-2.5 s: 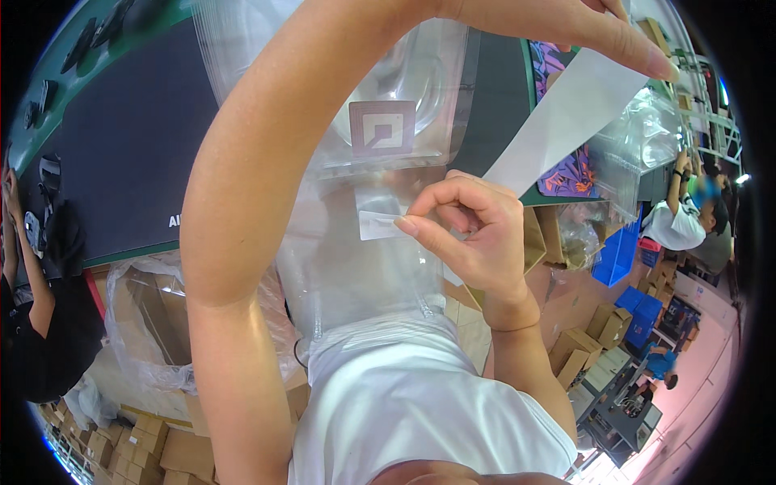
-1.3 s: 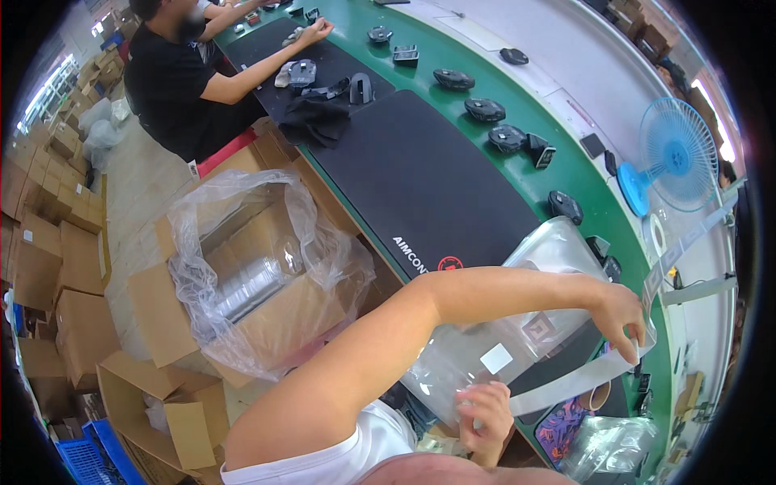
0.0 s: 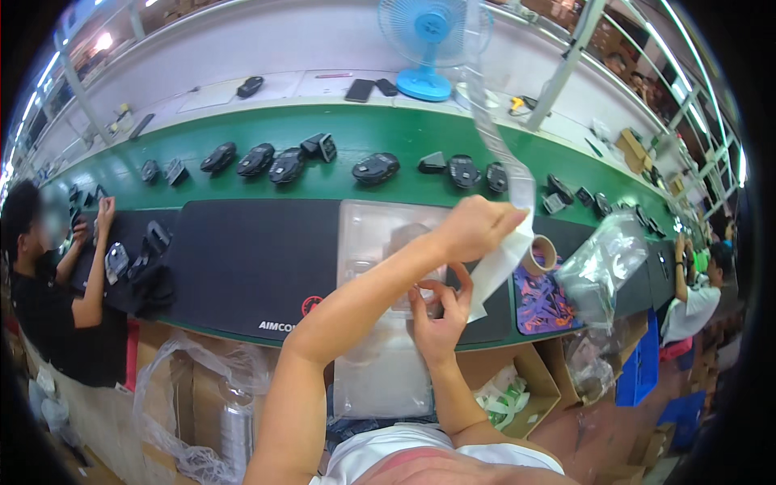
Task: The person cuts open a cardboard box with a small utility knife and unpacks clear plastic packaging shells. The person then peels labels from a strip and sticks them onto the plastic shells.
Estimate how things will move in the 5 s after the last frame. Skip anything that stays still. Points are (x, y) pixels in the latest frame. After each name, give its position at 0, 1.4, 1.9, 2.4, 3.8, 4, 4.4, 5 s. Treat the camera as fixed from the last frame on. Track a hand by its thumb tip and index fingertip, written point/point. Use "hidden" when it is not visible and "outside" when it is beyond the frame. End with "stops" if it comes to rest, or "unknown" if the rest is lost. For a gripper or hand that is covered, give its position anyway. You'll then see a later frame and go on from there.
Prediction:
long white label strip: (519, 224) (490, 221) (487, 236) (488, 243) (612, 321) (551, 218) (486, 207) (472, 192)
stack of open clear plastic shells: (386, 303) (387, 293) (387, 293) (387, 293) (413, 338) (374, 288) (388, 297) (388, 297)
square white label: hidden (406, 315) (393, 325) (393, 318) hidden hidden hidden hidden
left hand: (525, 224)/(525, 221) (482, 193)/(489, 197) (478, 205)/(491, 200) (480, 210)/(490, 203) (595, 340)/(555, 292) (542, 226)/(524, 217) (490, 190)/(486, 170) (482, 192)/(491, 155)
right hand: (416, 294)/(426, 280) (418, 318)/(426, 316) (405, 324)/(412, 321) (404, 361)/(402, 320) (404, 311)/(437, 273) (393, 316)/(435, 278) (399, 378)/(438, 305) (486, 199)/(492, 182)

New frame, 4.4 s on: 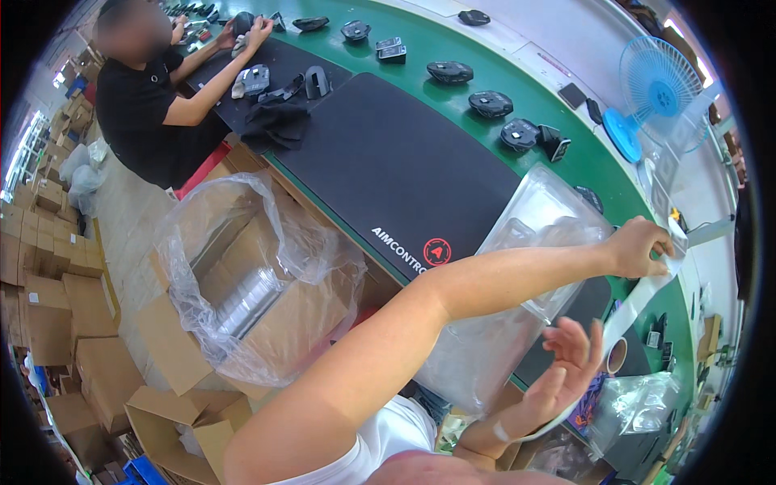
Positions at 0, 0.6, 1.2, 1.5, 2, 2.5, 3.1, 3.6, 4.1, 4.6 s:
long white label strip: (652, 281) (639, 263) (628, 286) (628, 282) (631, 286) (629, 288) (616, 292) (625, 291) (638, 291) (642, 313)
stack of open clear plastic shells: (509, 309) (509, 309) (509, 309) (509, 309) (509, 309) (509, 309) (509, 309) (509, 309) (515, 287) (523, 291)
square white label: hidden hidden hidden (642, 258) (637, 268) (517, 338) (492, 326) (500, 321) stops
left hand: (664, 273)/(668, 258) (645, 268)/(663, 248) (647, 277)/(665, 251) (650, 271)/(660, 263) (644, 281)/(642, 277) (657, 255)/(642, 270) (650, 261)/(629, 269) (651, 264)/(633, 271) (658, 268)/(652, 273) (667, 275)/(661, 285)
right hand: (564, 360)/(608, 323) (644, 275)/(651, 267) (648, 274)/(650, 267) (650, 280)/(655, 278) (656, 285)/(658, 288) (566, 321)/(573, 324) (527, 312)/(533, 316) (506, 336)/(530, 301) (525, 371)/(518, 351) (538, 377)/(542, 365)

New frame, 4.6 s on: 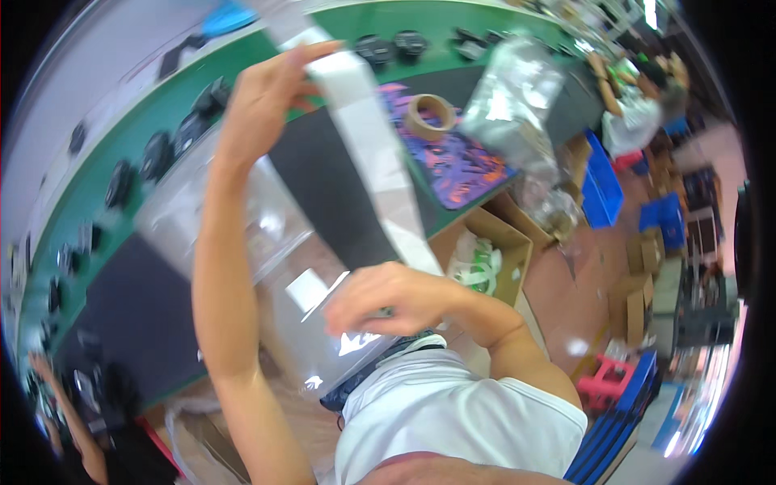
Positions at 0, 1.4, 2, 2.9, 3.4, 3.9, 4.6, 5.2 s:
long white label strip: (354, 109) (378, 237) (321, 139) (267, 183) (275, 174) (317, 122) (354, 88) (341, 98)
stack of open clear plastic shells: (276, 257) (281, 278) (290, 297) (264, 262) stops
square white label: hidden hidden hidden hidden (297, 315) (276, 287) (283, 278) (282, 270)
left hand: (296, 45)/(332, 49) (325, 162)/(301, 133) (299, 97)/(316, 92) (256, 158)/(243, 143) (202, 117)/(256, 117) (269, 64)/(306, 72) (332, 27)/(356, 44) (309, 28)/(338, 46)
right hand: (365, 327)/(342, 333) (266, 272)/(275, 213) (246, 302)/(257, 219) (319, 100)/(323, 91) (272, 324)/(278, 319) (299, 265)/(306, 254) (359, 304)/(354, 280) (359, 327)/(344, 297)

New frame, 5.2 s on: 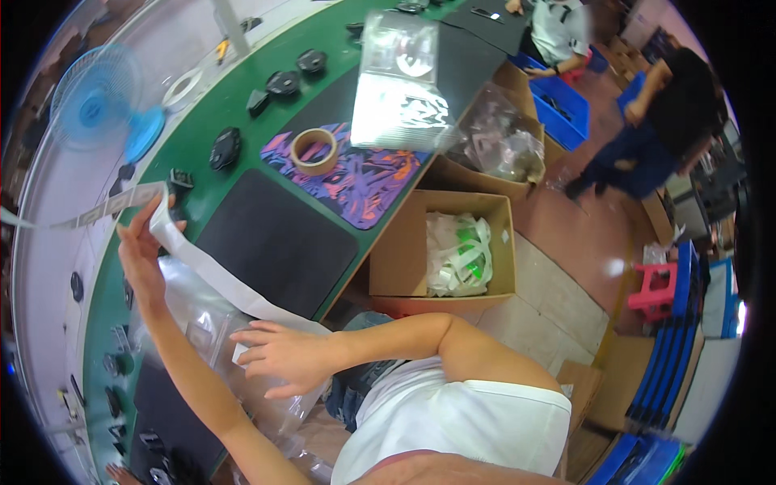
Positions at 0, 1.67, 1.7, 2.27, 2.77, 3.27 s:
long white label strip: (176, 242) (136, 231) (131, 223) (139, 221) (146, 218) (53, 287)
pile of clear plastic shells: (403, 85) (441, 15) (442, 13) (448, 7) (490, 6) (490, 6)
left hand: (118, 228)/(156, 198) (106, 216)/(132, 195) (102, 222)/(126, 198) (129, 151)/(143, 148) (132, 203)/(128, 186) (115, 258)/(99, 237)
right hand: (276, 397)/(258, 378) (424, 48)/(417, 24) (427, 44)/(418, 21) (434, 24)/(435, 5) (399, 42)/(404, 24) unknown

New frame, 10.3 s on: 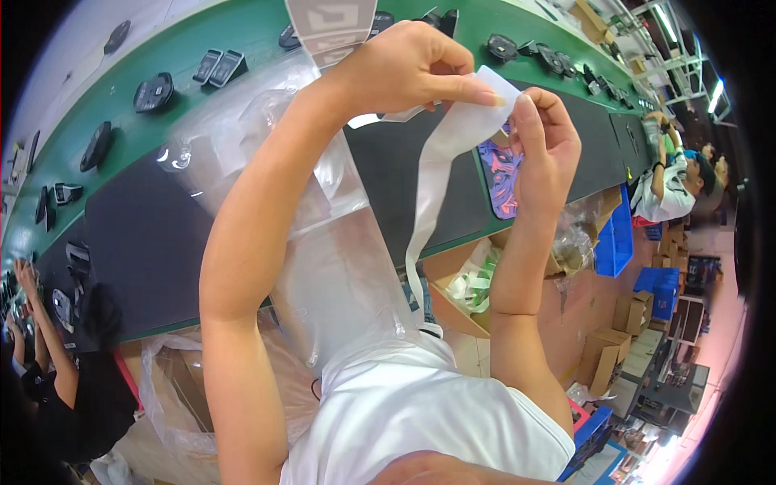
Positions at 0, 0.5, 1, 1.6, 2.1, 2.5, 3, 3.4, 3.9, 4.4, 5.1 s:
long white label strip: (467, 121) (443, 132) (444, 135) (484, 130) (493, 118) (574, 136) (608, 166) (467, 71) (460, 88) (495, 98) (443, 123)
stack of open clear plastic shells: (315, 224) (315, 224) (315, 224) (315, 224) (315, 224) (309, 242) (309, 217) (310, 207) stops
square white label: (500, 87) (326, 295) (317, 281) (311, 267) (335, 282) hidden hidden hidden hidden hidden hidden
square white label: hidden hidden hidden hidden hidden hidden hidden hidden (483, 50) (598, 223) (308, 274)
left hand: (472, 94)/(455, 85) (472, 46)/(437, 87) (483, 52)/(431, 96) (500, 65)/(428, 78) (516, 64)/(474, 74) (606, 37)/(566, 79) (602, 181)/(573, 107) (483, 44)/(489, 19) (480, 60)/(490, 51) (485, 8)/(476, 31) (448, 5)/(429, 52)
right hand: (508, 97)/(513, 87) (367, 273)/(375, 265) (337, 273)/(345, 265) (350, 352)/(319, 276) (390, 308)/(368, 294) (352, 245)/(369, 147) (365, 203)/(377, 139) (499, 200)/(521, 157) (506, 61)/(513, 58) (565, 220)/(579, 219) (326, 270)/(333, 257)

